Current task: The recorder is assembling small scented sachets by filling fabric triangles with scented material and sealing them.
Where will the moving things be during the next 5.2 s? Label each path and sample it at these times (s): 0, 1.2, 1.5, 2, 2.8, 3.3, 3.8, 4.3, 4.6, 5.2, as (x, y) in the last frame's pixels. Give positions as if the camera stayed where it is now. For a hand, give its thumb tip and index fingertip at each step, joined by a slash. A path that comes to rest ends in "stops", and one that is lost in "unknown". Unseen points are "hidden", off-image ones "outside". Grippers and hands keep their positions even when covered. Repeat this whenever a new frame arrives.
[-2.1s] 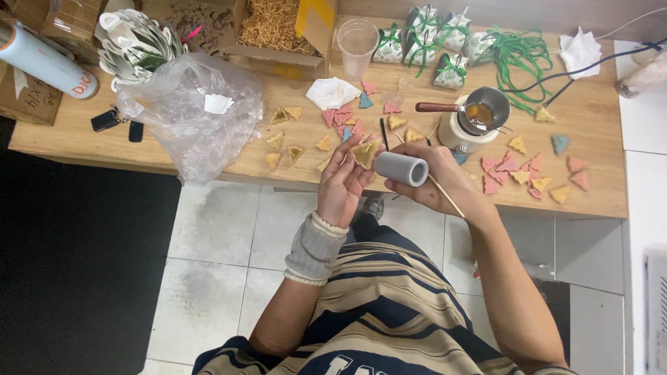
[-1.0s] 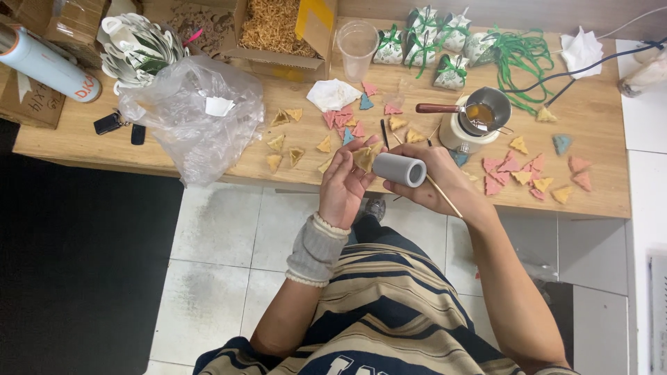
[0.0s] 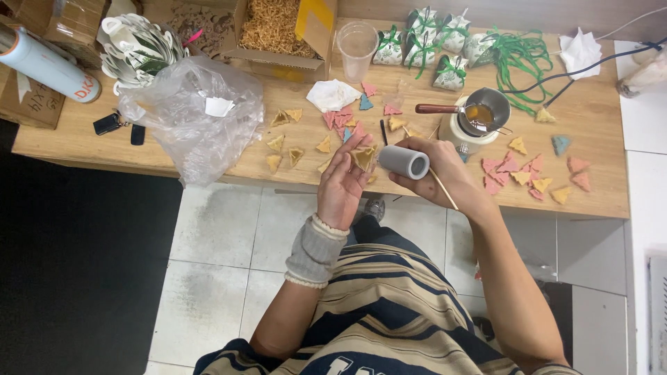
gray handheld blower: (404, 164) (403, 167) (399, 168) (390, 179) (384, 173) (385, 172) (382, 173) (383, 171) (385, 170) (388, 159)
thin wooden stick: (435, 177) (434, 181) (429, 182) (416, 191) (408, 183) (408, 181) (405, 182) (405, 181) (406, 179) (414, 175)
yellow triangle piece: (364, 157) (372, 152) (365, 159) (343, 170) (336, 154) (338, 160) (344, 156) (344, 156) (344, 156) hidden
yellow triangle piece: (279, 119) (279, 119) (279, 119) (279, 119) (279, 119) (279, 119) (279, 119) (284, 120) (282, 125) (353, 133)
left hand: (345, 154)/(358, 136) (358, 163)/(363, 139) (347, 154)/(362, 140) (355, 183)/(346, 163) (350, 175)/(347, 162) (339, 174)/(340, 164) (342, 178)/(344, 164) (287, 138)/(278, 117) (281, 140)/(277, 126) (353, 156)/(344, 136)
right hand: (389, 177)/(394, 154) (389, 181)/(393, 159) (385, 183)/(388, 163) (379, 194)/(383, 172) (372, 188)/(378, 170) (377, 187)/(378, 168) (373, 187)/(378, 169) (375, 185)/(377, 168) (377, 184)/(378, 169) (378, 171)/(383, 153)

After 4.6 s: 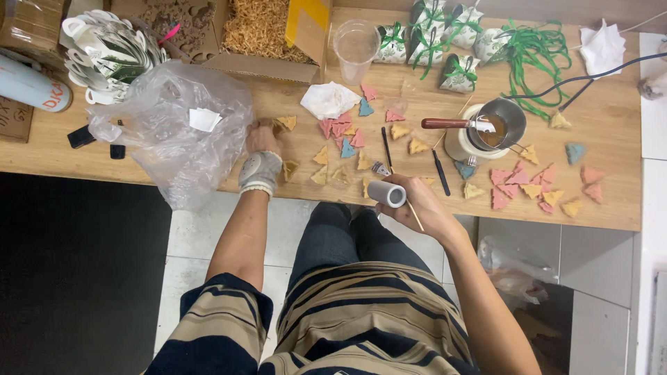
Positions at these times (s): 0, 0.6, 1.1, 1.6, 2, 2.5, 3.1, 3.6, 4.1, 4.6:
gray handheld blower: (388, 194) (392, 192) (411, 218) (414, 219) (413, 220) (410, 219) (409, 225) stops
thin wooden stick: (410, 206) (420, 212) (441, 239) (442, 241) (441, 241) stops
yellow triangle piece: (274, 127) (355, 178) (384, 215) (384, 220) stops
left hand: (274, 138)/(270, 123) (353, 181)/(343, 160) (379, 202)/(372, 179) stops
right hand: (378, 211)/(380, 192) (380, 206)/(387, 183) (396, 231)/(405, 206) (398, 234)/(409, 210) (396, 234)/(406, 210) (396, 233)/(404, 185) (393, 240)/(396, 198) stops

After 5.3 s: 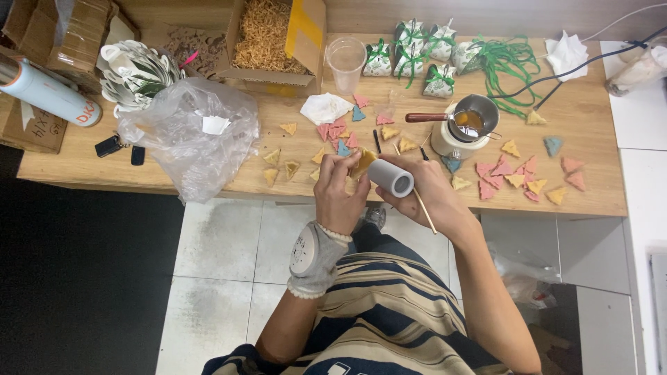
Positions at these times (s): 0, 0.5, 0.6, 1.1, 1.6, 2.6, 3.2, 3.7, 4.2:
gray handheld blower: (392, 178) (391, 179) (392, 179) (392, 179) (391, 179) (397, 176) (397, 175) (401, 176) (420, 182)
thin wooden stick: (417, 193) (416, 192) (416, 192) (415, 192) (415, 192) (423, 192) (424, 191) (430, 196) (454, 193)
right hand: (379, 191)/(379, 160) (380, 192)/(379, 159) (380, 191)/(379, 159) (380, 192)/(379, 159) (380, 192)/(378, 160) (381, 190)/(383, 159) (382, 188)/(384, 160) (379, 190)/(394, 171) (397, 196)/(396, 174)

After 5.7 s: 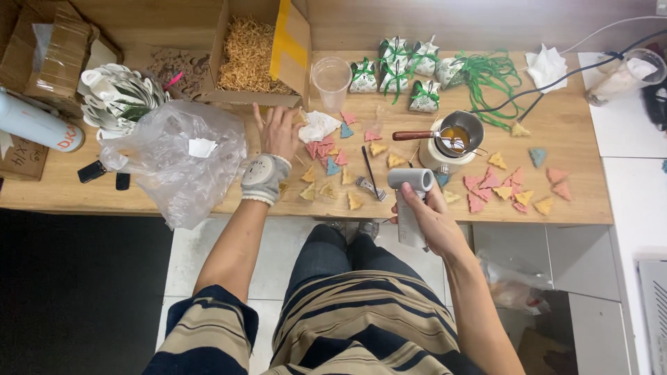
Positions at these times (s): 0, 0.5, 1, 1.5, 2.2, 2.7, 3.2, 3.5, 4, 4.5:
gray handheld blower: (411, 198) (378, 208) (380, 210) (380, 217) (390, 190) (386, 200) (384, 197) (384, 194) (390, 198) (384, 197)
thin wooden stick: (296, 155) (282, 141) stops
yellow triangle piece: hidden (324, 166) (337, 184) (338, 185) (356, 197) (350, 201) hidden hidden hidden hidden
left hand: (302, 125)/(298, 112) (306, 161)/(316, 139) (319, 165)/(341, 153) (323, 167)/(344, 154) (348, 184)/(363, 164) (346, 186)/(353, 167) (340, 185)/(347, 166) stops
right hand: (404, 186)/(399, 179) (376, 221)/(369, 177) (370, 227)/(367, 183) (368, 238)/(366, 188) (388, 195)/(395, 166) (459, 231)/(479, 175) (564, 291)/(593, 226) (476, 258)/(491, 236) (562, 286)/(595, 237) (509, 236)/(546, 199)

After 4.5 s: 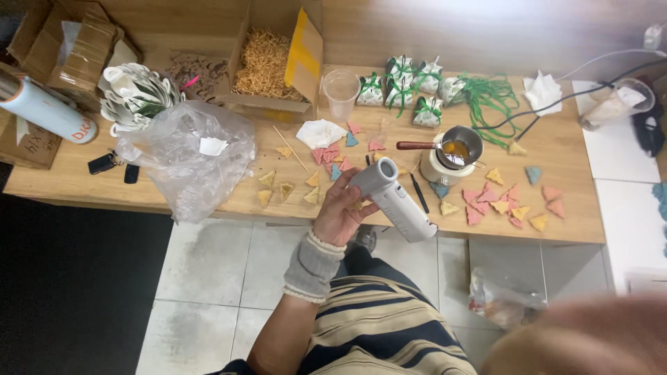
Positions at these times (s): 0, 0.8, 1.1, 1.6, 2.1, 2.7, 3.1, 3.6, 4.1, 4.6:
left hand: (356, 188)/(362, 171) (324, 170)/(354, 159) (329, 171)/(356, 160) (336, 171)/(360, 162) (339, 174)/(361, 163) stops
right hand: (516, 217)/(548, 187) (393, 219)/(397, 192) (394, 220)/(400, 194) (396, 223)/(401, 196) (395, 224)/(399, 197) (391, 232)/(396, 204) (396, 227)/(400, 198) stops

